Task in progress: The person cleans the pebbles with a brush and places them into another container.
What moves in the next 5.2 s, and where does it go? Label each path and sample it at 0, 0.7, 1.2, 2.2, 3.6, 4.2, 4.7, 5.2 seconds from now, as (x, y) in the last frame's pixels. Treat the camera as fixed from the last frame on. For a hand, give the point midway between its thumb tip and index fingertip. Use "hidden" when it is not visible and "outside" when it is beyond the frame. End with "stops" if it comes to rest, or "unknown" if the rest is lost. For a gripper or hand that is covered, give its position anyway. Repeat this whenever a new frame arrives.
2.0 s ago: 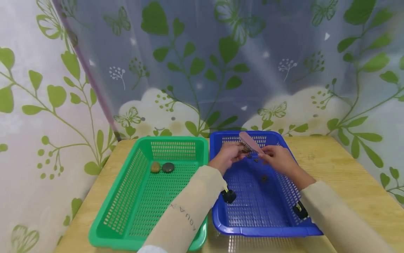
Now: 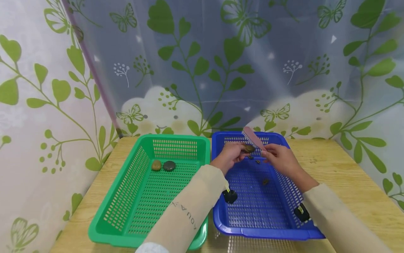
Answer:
pink scrub brush: (257, 141) (253, 145) (262, 140) (252, 146) (250, 147) (255, 146) (261, 139) (256, 141)

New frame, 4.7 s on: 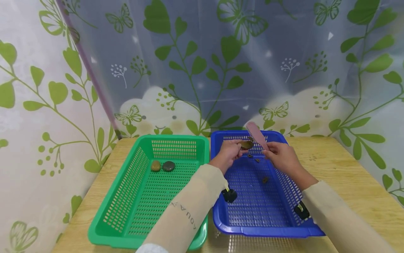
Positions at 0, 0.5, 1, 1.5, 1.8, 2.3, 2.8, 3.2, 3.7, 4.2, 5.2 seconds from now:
pink scrub brush: (259, 138) (254, 140) (253, 146) (260, 141) (257, 139) (251, 145) (256, 143) (260, 141) (249, 141) (252, 141) (259, 136)
right hand: (261, 147) (257, 148) (254, 155) (261, 150) (259, 148) (254, 154) (257, 153) (260, 149) (252, 149) (254, 150) (261, 144)

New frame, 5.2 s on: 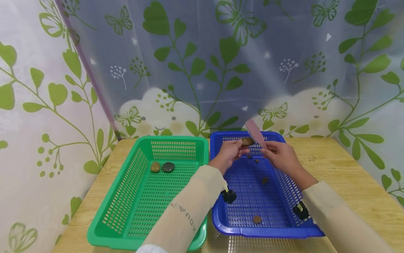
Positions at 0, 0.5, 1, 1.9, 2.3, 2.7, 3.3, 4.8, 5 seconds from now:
pink scrub brush: (258, 136) (250, 143) (253, 143) (255, 137) (251, 143) (255, 143) (259, 135) (265, 134) (261, 134)
right hand: (260, 145) (252, 151) (255, 152) (257, 146) (253, 152) (257, 151) (261, 144) stops

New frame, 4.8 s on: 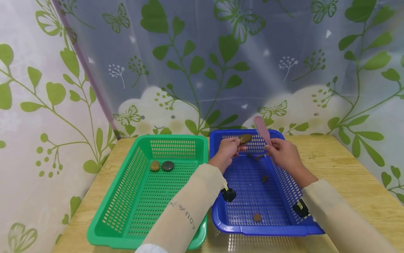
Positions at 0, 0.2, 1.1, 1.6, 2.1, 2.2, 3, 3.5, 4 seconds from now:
pink scrub brush: (264, 132) (261, 133) (253, 142) (262, 136) (262, 136) (262, 137) (253, 149) (249, 155) (245, 167)
flat olive-brown pebble: (246, 138) (245, 139) (242, 142) (244, 139) (236, 128) (228, 126) (190, 136) (192, 150) (191, 164)
left hand: (239, 139) (239, 139) (239, 140) (238, 137) (230, 128) (224, 126) (190, 136) (189, 150) (190, 160)
right hand: (264, 142) (262, 142) (256, 152) (263, 146) (258, 147) (257, 146) (248, 154) (247, 161) (246, 174)

